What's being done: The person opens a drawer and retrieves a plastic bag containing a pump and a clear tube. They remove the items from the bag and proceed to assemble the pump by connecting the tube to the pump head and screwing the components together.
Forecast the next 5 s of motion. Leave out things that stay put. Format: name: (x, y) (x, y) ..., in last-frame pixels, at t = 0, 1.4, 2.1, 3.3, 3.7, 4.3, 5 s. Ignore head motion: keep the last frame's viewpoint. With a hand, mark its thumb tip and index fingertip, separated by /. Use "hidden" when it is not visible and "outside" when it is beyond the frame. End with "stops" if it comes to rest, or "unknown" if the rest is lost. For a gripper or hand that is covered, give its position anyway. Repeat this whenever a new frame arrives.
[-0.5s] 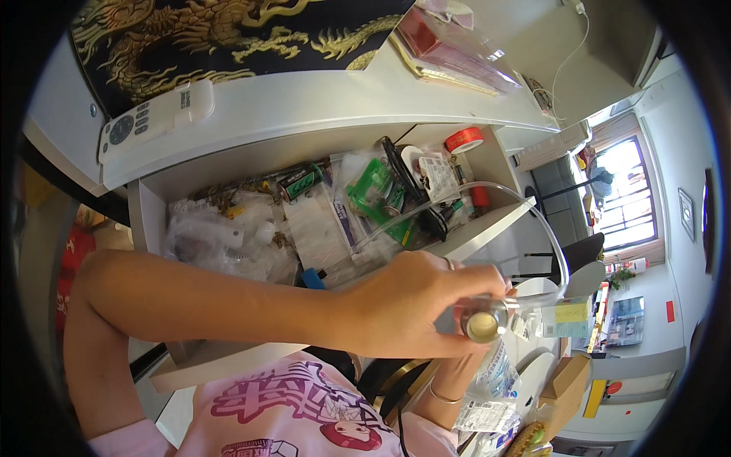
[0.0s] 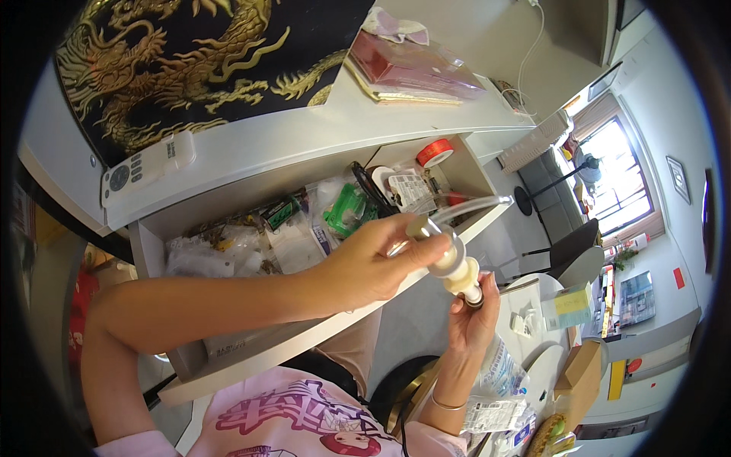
silver and white pump head: (455, 265) (434, 277) (442, 279) (443, 300) (450, 296) (479, 321) (479, 312)
clear plastic tube with blue cap: (480, 203) (497, 219) (505, 217) (481, 206) (492, 215) (450, 132) (429, 102)
left hand: (447, 241)/(454, 243) (418, 290)/(424, 241) (418, 287)/(425, 242) (437, 293)/(409, 288) (425, 247)/(431, 266) (437, 239)/(453, 228) (446, 303)/(449, 268)
right hand: (501, 275)/(481, 278) (407, 303)/(467, 242) (418, 272)/(449, 240) (435, 315)/(458, 290) (465, 308)/(461, 280) (493, 314)/(464, 307) (495, 308)/(469, 303)

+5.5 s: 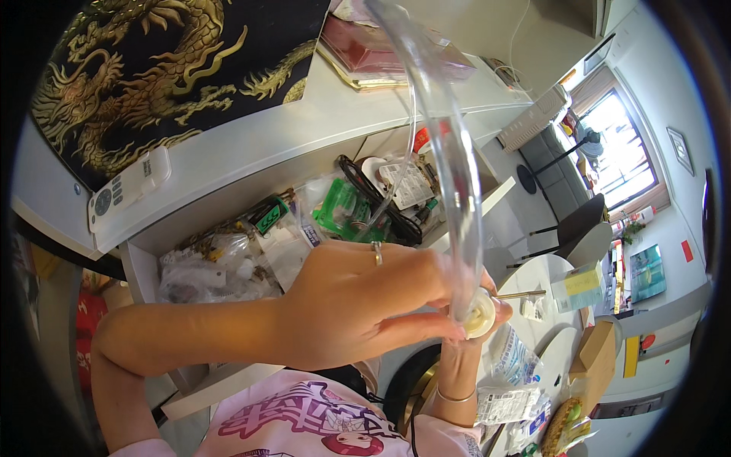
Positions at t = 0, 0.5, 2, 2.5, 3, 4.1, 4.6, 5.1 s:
silver and white pump head: (481, 312) (481, 323) (482, 320) (479, 316) (542, 286) (506, 296) (511, 314) (520, 318)
clear plastic tube with blue cap: (423, 69) (371, 81) (362, 94) (347, 84) (379, 78) (380, 77) (412, 77) (411, 90)
left hand: (457, 328)/(468, 298) (462, 340)/(483, 307) (464, 331)/(469, 321) (470, 311)/(470, 294) (372, 274)/(366, 252) (435, 232)/(416, 235) (436, 249)/(426, 236) (450, 277)/(418, 233)
right hand: (503, 296)/(476, 291) (496, 306)/(469, 302) (504, 307)/(484, 301) (520, 305)/(495, 296) (561, 293)/(551, 269) (536, 293)/(522, 265) (539, 315)/(521, 296) (543, 309)/(528, 293)

